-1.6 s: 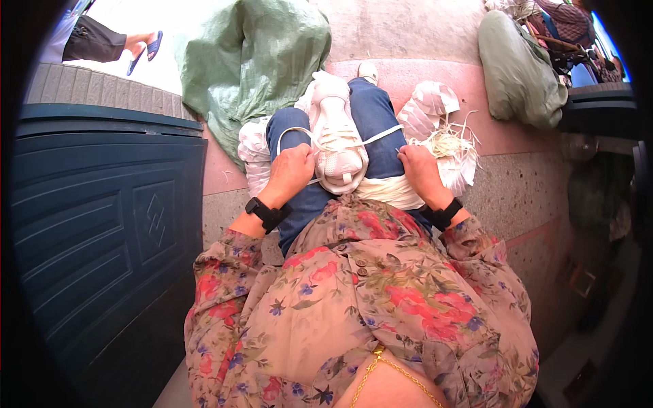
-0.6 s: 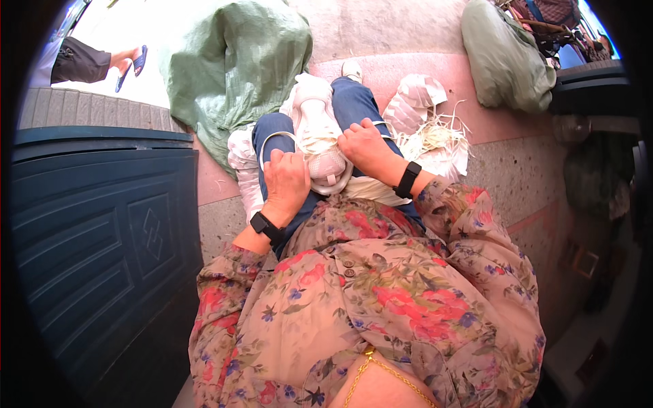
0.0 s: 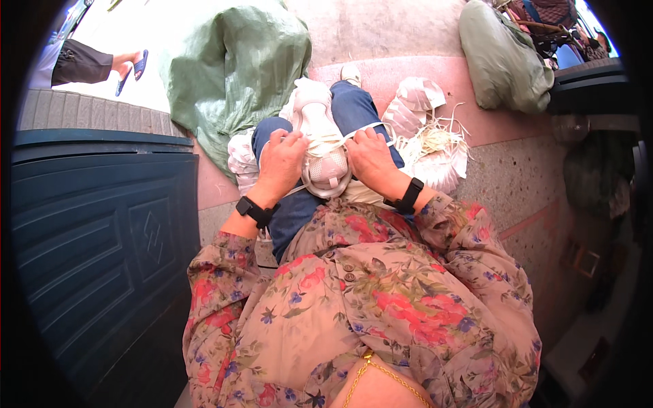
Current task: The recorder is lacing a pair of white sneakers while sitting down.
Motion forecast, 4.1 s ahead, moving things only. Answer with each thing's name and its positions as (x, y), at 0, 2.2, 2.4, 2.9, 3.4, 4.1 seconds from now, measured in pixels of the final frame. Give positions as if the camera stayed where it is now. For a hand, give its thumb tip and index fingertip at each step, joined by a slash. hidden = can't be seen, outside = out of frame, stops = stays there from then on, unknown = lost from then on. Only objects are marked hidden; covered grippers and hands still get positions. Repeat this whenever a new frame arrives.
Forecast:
white and pink sneaker upper: (322, 150) (324, 150) (325, 151) (321, 170) (324, 150) (324, 150)
white shoelace: (329, 147) (344, 152) (346, 151) (362, 162) (331, 142) (324, 146)
left hand: (300, 149)/(303, 140) (301, 146)/(301, 140) (324, 136)/(322, 134) (350, 144)/(345, 141) (300, 150)/(305, 147) (188, 110)/(202, 109)
right hand: (352, 154)/(353, 151) (479, 188)/(471, 195) (469, 216)/(459, 221) (454, 205)/(439, 214) (388, 48)/(364, 63) (401, 85)/(396, 93)

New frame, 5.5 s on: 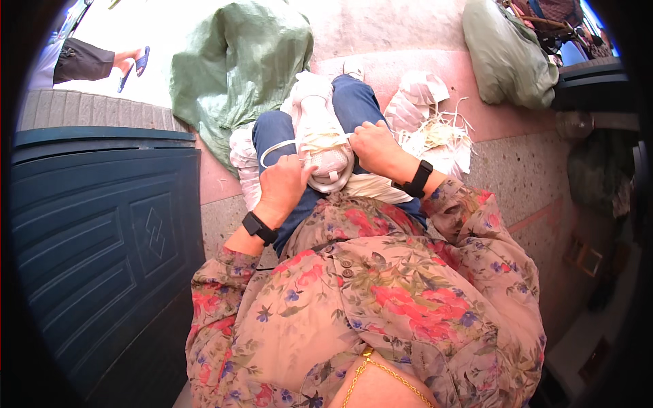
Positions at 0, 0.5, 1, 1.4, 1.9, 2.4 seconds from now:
white shoelace: (325, 143) (323, 144) (322, 143) (323, 145) (321, 147) (325, 127)
left hand: (310, 165)/(296, 167) (295, 162)/(292, 164) (301, 163)/(298, 157) (295, 171)/(295, 167) (304, 168)/(303, 167) (315, 106)/(316, 109)
right hand: (359, 150)/(359, 148) (359, 148)/(363, 150) (354, 155)/(353, 153) (359, 145)/(357, 140) (350, 155)/(351, 153) (329, 104)/(330, 96)

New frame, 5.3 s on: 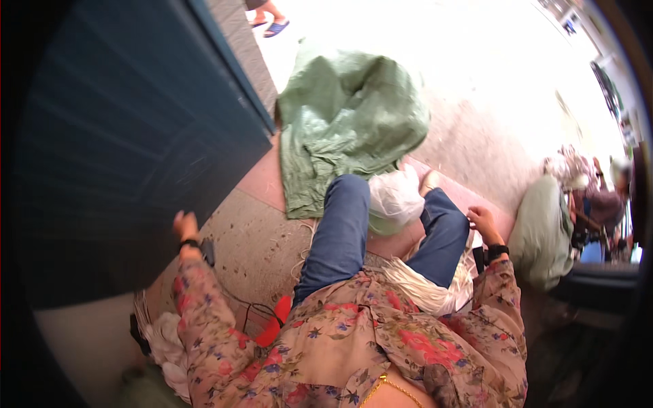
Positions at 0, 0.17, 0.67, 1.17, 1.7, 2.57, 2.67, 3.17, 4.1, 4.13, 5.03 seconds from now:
large green woven sack: (347, 117) (347, 117) (347, 117) (358, 118) (373, 107) (368, 121) (370, 120) (374, 123) (364, 128) (361, 129) (352, 86)
left hand: (202, 214)/(194, 213) (290, 135)/(284, 127) (351, 184)/(349, 180) (348, 194)/(345, 186) (400, 143)/(402, 144) (395, 167)/(398, 163) (397, 163)/(400, 160) (392, 160)/(394, 156) (371, 162)/(370, 157) (371, 161)/(369, 156) (237, 147)/(242, 144)
right hand: (475, 216)/(473, 213) (466, 224)/(467, 219) (460, 230)/(458, 224) (464, 202)/(461, 203) (418, 156)/(419, 144) (424, 159)/(420, 149) (425, 166)/(416, 152) (412, 180)/(409, 180) (440, 157)/(440, 160) (449, 153)/(448, 154) (458, 191)/(453, 188)

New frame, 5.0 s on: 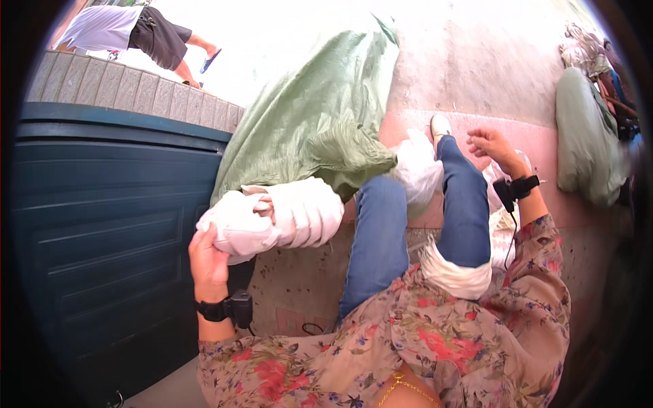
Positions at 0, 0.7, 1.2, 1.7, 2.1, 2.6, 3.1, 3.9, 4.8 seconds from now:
bundle of stacked sneaker uppers: (273, 216) (290, 228) (308, 172) (277, 240) (270, 177) (352, 116) (366, 108) (361, 114) (343, 133)
white tie string: hidden hidden hidden hidden hidden (358, 111) (365, 100) (365, 100) (355, 151)
left hand: (213, 223)/(217, 214) (226, 239)/(206, 260) (262, 261)/(217, 270) (212, 244)/(187, 257) (251, 139)/(237, 154) (351, 116)/(352, 111) (357, 121)/(361, 116) (350, 128)/(350, 127) (347, 173)/(347, 174)
right hand: (474, 140)/(469, 136) (402, 161)/(397, 158) (380, 85)/(366, 53) (361, 118)/(354, 109) (336, 128)/(326, 121) (386, 119)/(387, 110) (451, 118)/(447, 115) (448, 138)/(443, 136) (356, 155)/(354, 156)

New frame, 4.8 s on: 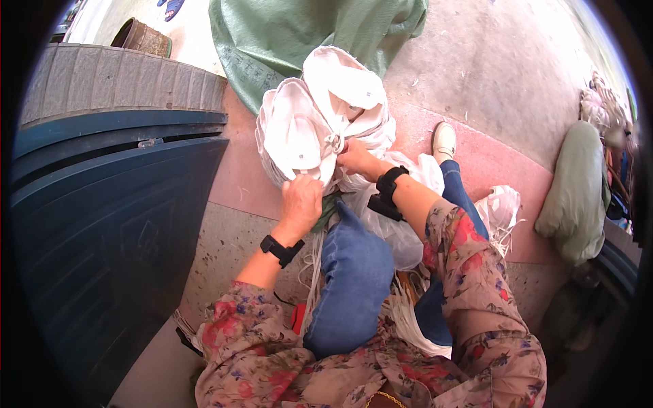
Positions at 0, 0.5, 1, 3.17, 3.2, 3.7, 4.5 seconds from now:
bundle of stacked sneaker uppers: (324, 124) (331, 116) (319, 141) (322, 168) (321, 169) (325, 167) (309, 199)
white tie string: (334, 144) (333, 139) (327, 171) (359, 163) (359, 164) (361, 148) (335, 190)
left hand: (322, 190)/(322, 190) (323, 186)/(321, 188) (296, 197)/(294, 192) (345, 171)/(343, 169) (345, 170)/(343, 169) (323, 161)/(325, 170) (329, 209)/(336, 207)
right hand: (336, 158)/(333, 157) (335, 135)/(343, 148) (336, 202)/(343, 200) (383, 169)/(374, 173) (378, 172)/(369, 174) (404, 147)/(395, 152) (350, 186)/(347, 192)

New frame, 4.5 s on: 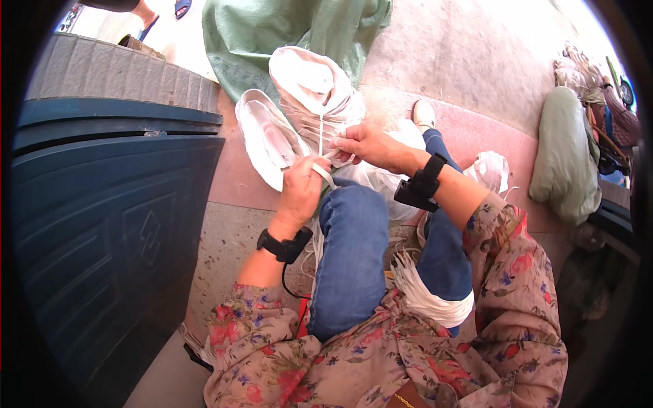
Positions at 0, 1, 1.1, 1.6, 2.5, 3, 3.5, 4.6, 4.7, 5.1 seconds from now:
white tie string: (323, 158) (354, 166) (353, 166) (349, 164) (335, 148) (339, 149) (330, 152) (339, 143) (336, 145) (346, 148)
left hand: (318, 165)/(324, 165) (366, 186)/(365, 181) (364, 186)/(363, 182) (358, 180)/(356, 176) (329, 154)/(326, 145) (339, 158)/(338, 165) (327, 156)/(333, 154) (327, 154)/(330, 146) (324, 155)/(327, 148) (326, 163)/(318, 135)
right hand: (335, 143)/(333, 152) (349, 142)/(347, 141) (350, 141)/(351, 140) (351, 136)/(355, 139) (340, 137)/(339, 151) (342, 145)/(338, 142) (334, 150)/(326, 143) (341, 134)/(333, 136) (340, 136)/(333, 139) (351, 120)/(350, 123)

